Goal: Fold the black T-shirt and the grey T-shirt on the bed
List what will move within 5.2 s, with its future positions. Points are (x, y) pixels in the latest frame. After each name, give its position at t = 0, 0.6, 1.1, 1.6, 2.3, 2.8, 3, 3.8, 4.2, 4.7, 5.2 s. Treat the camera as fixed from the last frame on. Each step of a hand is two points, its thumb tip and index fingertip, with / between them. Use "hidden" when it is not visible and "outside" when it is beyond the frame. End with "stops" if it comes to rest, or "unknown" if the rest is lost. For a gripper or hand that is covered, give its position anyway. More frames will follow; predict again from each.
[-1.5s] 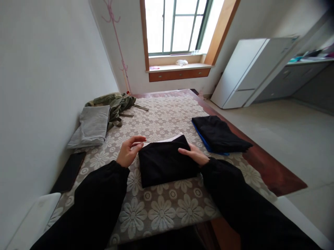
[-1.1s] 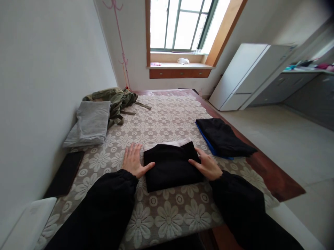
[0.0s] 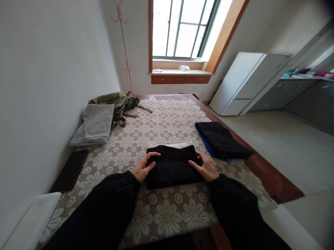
black T-shirt with white trim: (174, 166) (189, 174) (174, 166) (174, 166) (175, 158) (231, 106) (222, 136) (222, 137) (217, 129) (224, 138) (224, 138)
left hand: (157, 163)/(160, 155) (161, 190)/(169, 180) (159, 173)/(158, 152) (158, 172)/(158, 149) (154, 164)/(154, 147) (156, 163)/(156, 154) (156, 164)/(157, 155) (155, 165)/(158, 157) (155, 164)/(158, 157) (125, 143)/(125, 135) (94, 134)/(93, 132)

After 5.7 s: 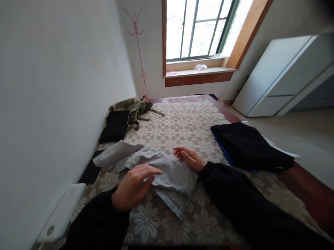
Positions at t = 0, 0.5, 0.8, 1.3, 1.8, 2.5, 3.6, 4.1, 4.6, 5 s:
grey T-shirt: (159, 170) (150, 170) (150, 170) (184, 225) (194, 236) (167, 187) (165, 189) (160, 189) (181, 191) (168, 181)
left hand: (154, 180)/(163, 176) (120, 163)/(123, 161) (110, 171)/(120, 159) (98, 188)/(103, 186) (79, 114)/(83, 110) (104, 209)/(98, 198) (105, 183)/(111, 177) (80, 160)/(76, 154) (182, 180)/(185, 173) (202, 147)/(205, 146)
right hand: (181, 152)/(173, 150) (169, 195)/(168, 189) (174, 173)/(174, 175) (250, 214)/(244, 207) (285, 101)/(267, 108) (233, 200)/(233, 187) (224, 162)/(215, 152) (237, 156)/(235, 157) (241, 151)/(233, 156) (238, 162)/(227, 148)

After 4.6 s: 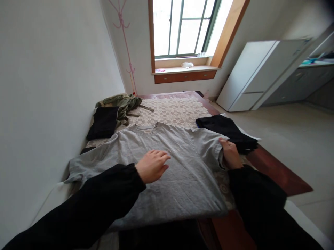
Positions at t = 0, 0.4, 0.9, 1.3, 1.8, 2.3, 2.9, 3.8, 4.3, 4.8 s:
grey T-shirt: (170, 177) (157, 170) (148, 168) (145, 171) (144, 170) (153, 173) (145, 173) (154, 176) (154, 177) (148, 178)
left hand: (169, 166)/(172, 160) (188, 138)/(190, 137) (183, 127)/(187, 127) (182, 138)/(191, 134) (176, 130)/(180, 121) (169, 125)/(172, 122) (86, 159)/(83, 155) (122, 184)/(129, 165) (98, 187)/(108, 177) (98, 190)/(106, 179)
right hand: (218, 138)/(212, 143) (214, 146)/(207, 136) (196, 168)/(194, 157) (214, 172)/(205, 165) (210, 166)/(201, 163) (177, 140)/(178, 132) (130, 154)/(130, 151) (138, 136)/(133, 134) (138, 152)/(131, 153) (123, 144)/(126, 140)

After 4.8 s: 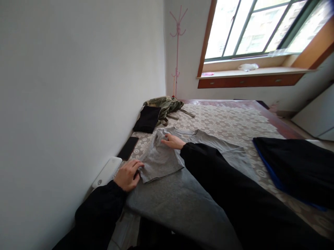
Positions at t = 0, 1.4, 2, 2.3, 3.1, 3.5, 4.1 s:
grey T-shirt: (180, 184) (174, 184) (176, 184) (177, 184) (189, 184) (189, 183) (186, 183)
left hand: (137, 174)/(144, 168) (127, 167)/(132, 165) (124, 173)/(136, 169) (135, 164)/(144, 163) (159, 142)/(155, 133) (149, 136)/(147, 132) (148, 130)/(147, 130)
right hand: (161, 142)/(164, 139) (156, 144)/(161, 142) (164, 148)/(163, 144) (163, 148)/(162, 143) (228, 156)/(230, 147) (242, 147)/(244, 140) (245, 146)/(243, 145)

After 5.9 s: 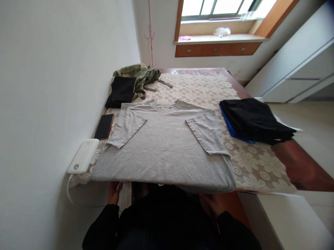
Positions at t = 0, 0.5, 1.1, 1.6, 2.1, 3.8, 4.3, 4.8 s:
grey T-shirt: (166, 146) (166, 147) (166, 167) (171, 152) (171, 147) hidden hidden (168, 141)
right hand: (201, 193)/(201, 192) (205, 194)/(204, 193) (250, 204)/(244, 203) (261, 173)/(256, 165) (251, 153)/(249, 152) unknown

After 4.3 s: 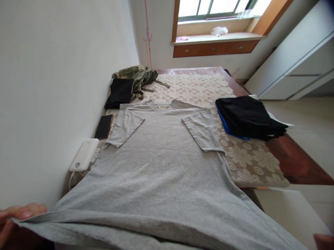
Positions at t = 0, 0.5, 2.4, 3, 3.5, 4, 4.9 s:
grey T-shirt: hidden (162, 138) (165, 127) (163, 126) (165, 126) (176, 144) (175, 153)

